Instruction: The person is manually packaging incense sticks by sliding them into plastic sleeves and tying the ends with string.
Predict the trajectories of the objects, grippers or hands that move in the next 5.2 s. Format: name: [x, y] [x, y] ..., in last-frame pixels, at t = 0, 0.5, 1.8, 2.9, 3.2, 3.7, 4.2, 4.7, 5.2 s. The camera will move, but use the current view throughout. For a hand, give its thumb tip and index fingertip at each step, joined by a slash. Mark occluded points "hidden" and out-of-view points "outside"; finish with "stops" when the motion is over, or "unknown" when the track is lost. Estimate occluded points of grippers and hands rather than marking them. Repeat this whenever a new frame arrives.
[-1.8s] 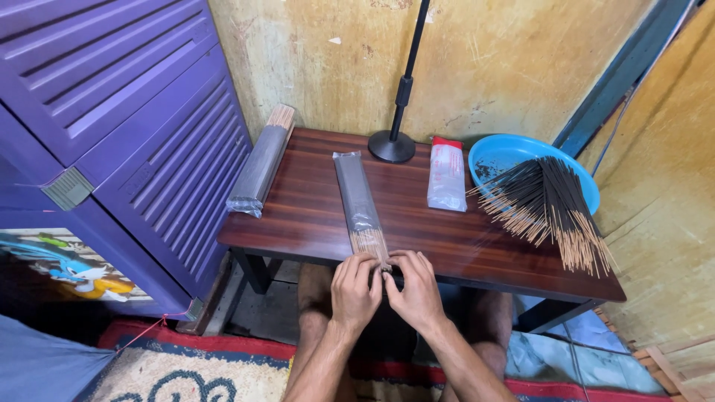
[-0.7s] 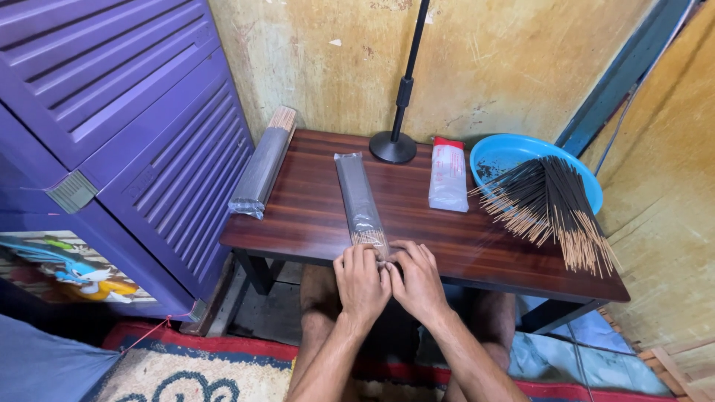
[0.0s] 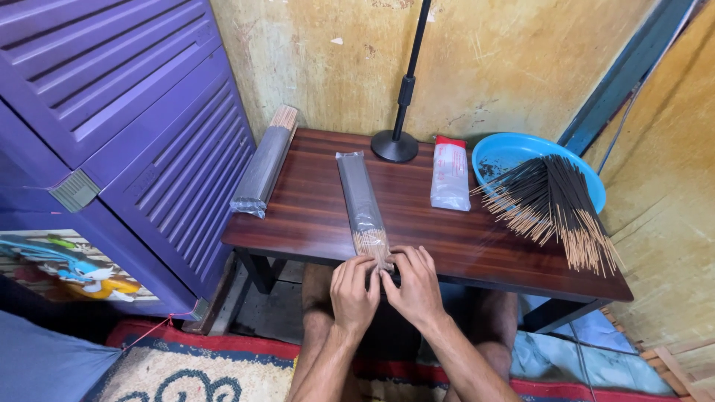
single black incense stick: hidden hidden hidden hidden hidden [504, 174] [454, 207] [405, 244] [330, 317]
left hand: [375, 267]/[376, 264] [367, 268]/[373, 266] [378, 229]/[376, 207] [402, 222]/[396, 204] [465, 197]/[455, 195] [469, 190]/[461, 194] [419, 238]/[416, 242] [402, 352]/[405, 350] [345, 326]/[352, 314]
right hand: [381, 274]/[387, 262] [385, 266]/[387, 264] [383, 273]/[391, 259] [478, 255]/[486, 254] [488, 258]/[496, 258] [490, 257]/[499, 259] [485, 259]/[490, 261] [404, 325]/[403, 313] [404, 356]/[395, 351]

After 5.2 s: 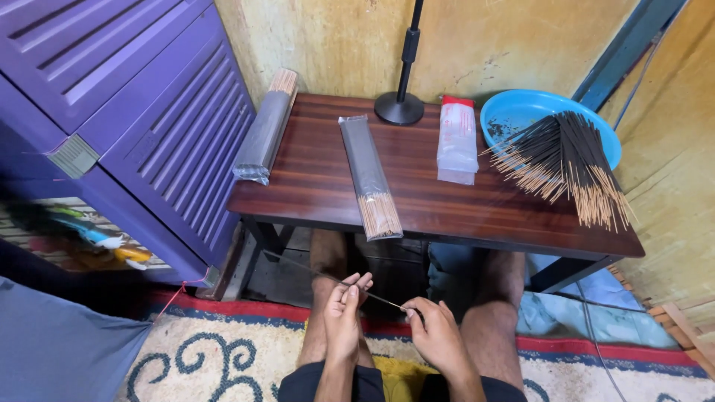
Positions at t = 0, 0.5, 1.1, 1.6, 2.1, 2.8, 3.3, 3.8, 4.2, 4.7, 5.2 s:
single black incense stick: [337, 280] [391, 303] [437, 328] [416, 298] [414, 297] [413, 291] [411, 289] [405, 270] [403, 264] [396, 236] [389, 205]
left hand: [353, 289]/[359, 277] [351, 292]/[356, 279] [363, 294]/[371, 287] [378, 243]/[376, 223] [387, 231]/[386, 226] [392, 236]/[402, 243] [396, 238]/[404, 243] [369, 213]/[374, 224] [383, 193]/[380, 169] stops
right hand: [411, 315]/[403, 311] [416, 313]/[408, 309] [402, 319]/[399, 308] [413, 285]/[409, 278] [407, 273]/[403, 269] [405, 264]/[405, 264] [405, 272]/[404, 265] [396, 238]/[395, 236] [398, 260]/[405, 253] [401, 250]/[413, 250] [397, 242]/[408, 243]

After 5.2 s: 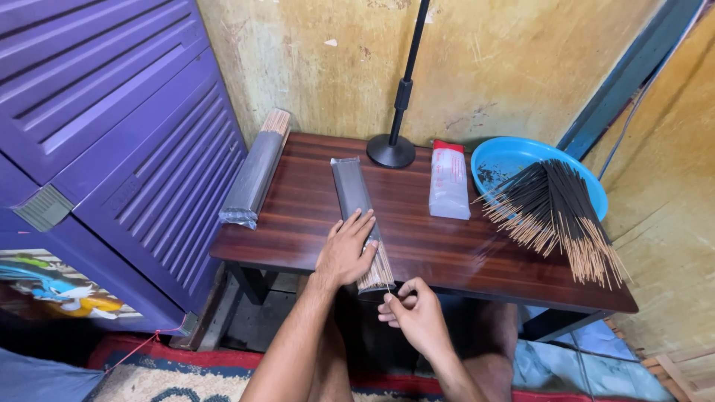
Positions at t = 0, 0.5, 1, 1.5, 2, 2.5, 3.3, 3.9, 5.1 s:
single black incense stick: [381, 257] [371, 234] hidden hidden hidden hidden hidden hidden hidden
right hand: [389, 297]/[400, 298] [390, 294]/[394, 288] [388, 291]/[402, 261] [391, 291]/[399, 262] [393, 290]/[401, 260] [388, 291]/[400, 262] [387, 288]/[399, 262] [387, 291]/[399, 262] [432, 288]/[429, 274]

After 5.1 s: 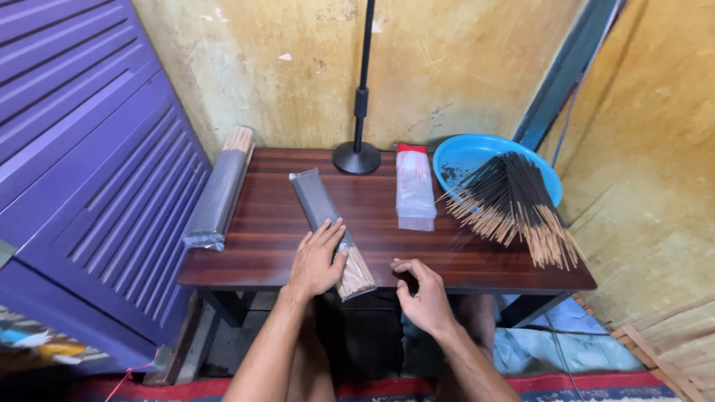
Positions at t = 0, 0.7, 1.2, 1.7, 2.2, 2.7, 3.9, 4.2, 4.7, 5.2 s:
single black incense stick: hidden hidden [514, 188] [467, 211] [404, 233] [331, 274] [382, 329] [391, 342] [392, 357] [378, 355]
left hand: [344, 254]/[341, 229] [501, 220]/[490, 220] [494, 215]/[485, 217] [428, 256]/[418, 259] [368, 291]/[367, 291] [333, 271]/[339, 265] [352, 298]/[347, 266] [341, 293]/[340, 271] [344, 282]/[344, 276] [357, 302]/[361, 306]
right hand: [402, 287]/[397, 273] [490, 277]/[488, 269] [495, 277]/[492, 270] [478, 267]/[472, 266] [392, 286]/[386, 282] [371, 327]/[369, 313] [381, 318]/[377, 312] [385, 323]/[379, 319] [382, 339]/[376, 339] [367, 320]/[362, 324]

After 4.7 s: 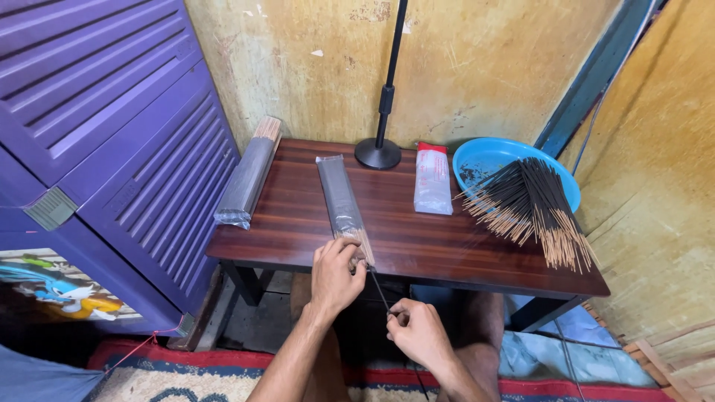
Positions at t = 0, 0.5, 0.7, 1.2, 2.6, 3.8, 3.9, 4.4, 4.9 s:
single black incense stick: [402, 338] [389, 335] [391, 337] [389, 335] [376, 306] [362, 254] [360, 240] [353, 228] hidden
left hand: [361, 264]/[362, 258] [373, 285]/[375, 290] [369, 273]/[372, 278] [374, 275]/[373, 281] [354, 236]/[356, 214] stops
right hand: [394, 320]/[388, 321] [381, 301]/[375, 305] [383, 316]/[378, 315] [381, 305]/[376, 303] [376, 296]/[369, 303] [376, 303]/[369, 309] [374, 293]/[368, 300] [369, 282]/[365, 290] [374, 277]/[380, 253]

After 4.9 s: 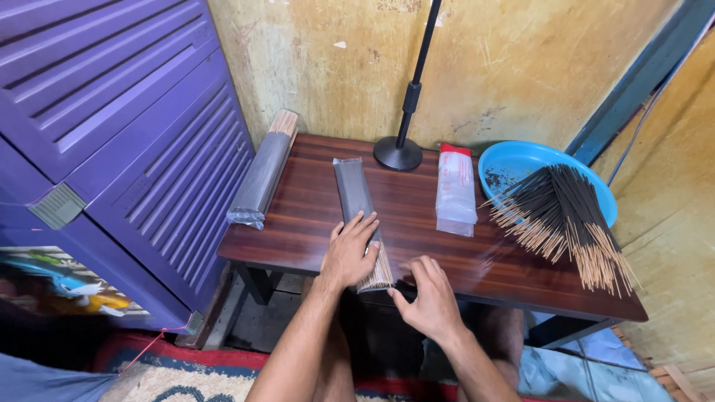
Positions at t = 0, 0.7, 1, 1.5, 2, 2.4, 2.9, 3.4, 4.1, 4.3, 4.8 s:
right hand: [394, 293]/[402, 268] [394, 288]/[405, 261] [394, 288]/[403, 261] [392, 287]/[404, 261] [390, 287]/[405, 258] [386, 292]/[404, 258] [381, 292]/[400, 259] stops

